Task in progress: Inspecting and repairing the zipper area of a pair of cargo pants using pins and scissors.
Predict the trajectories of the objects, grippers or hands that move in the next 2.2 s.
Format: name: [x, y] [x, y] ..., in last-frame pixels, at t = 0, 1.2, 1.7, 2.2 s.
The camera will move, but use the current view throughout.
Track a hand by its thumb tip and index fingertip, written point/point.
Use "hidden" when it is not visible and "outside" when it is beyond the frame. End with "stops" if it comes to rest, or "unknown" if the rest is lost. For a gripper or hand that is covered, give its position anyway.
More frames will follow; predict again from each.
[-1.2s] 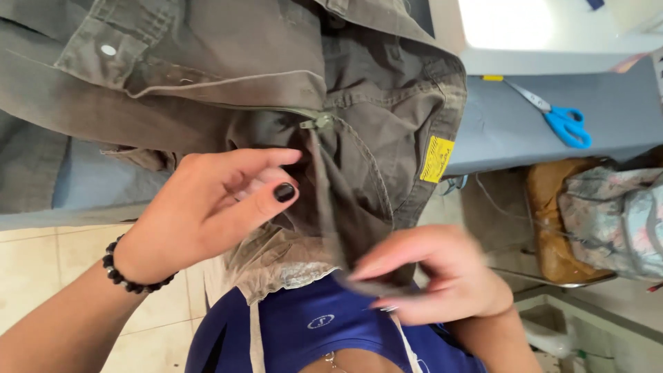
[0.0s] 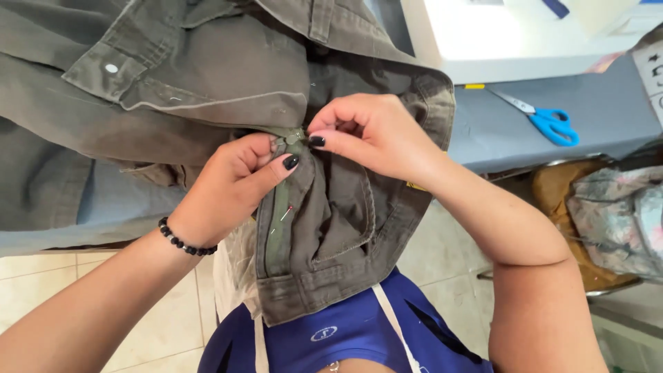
olive green cargo pants: [275, 124] [271, 117] [287, 117] [310, 102]
left hand: [292, 158]/[274, 176] [297, 167]/[305, 169] [301, 172]/[315, 151] [278, 122]/[284, 97]
right hand: [316, 135]/[314, 138] [307, 135]/[320, 135] [318, 118]/[323, 119] [482, 131]/[475, 128]

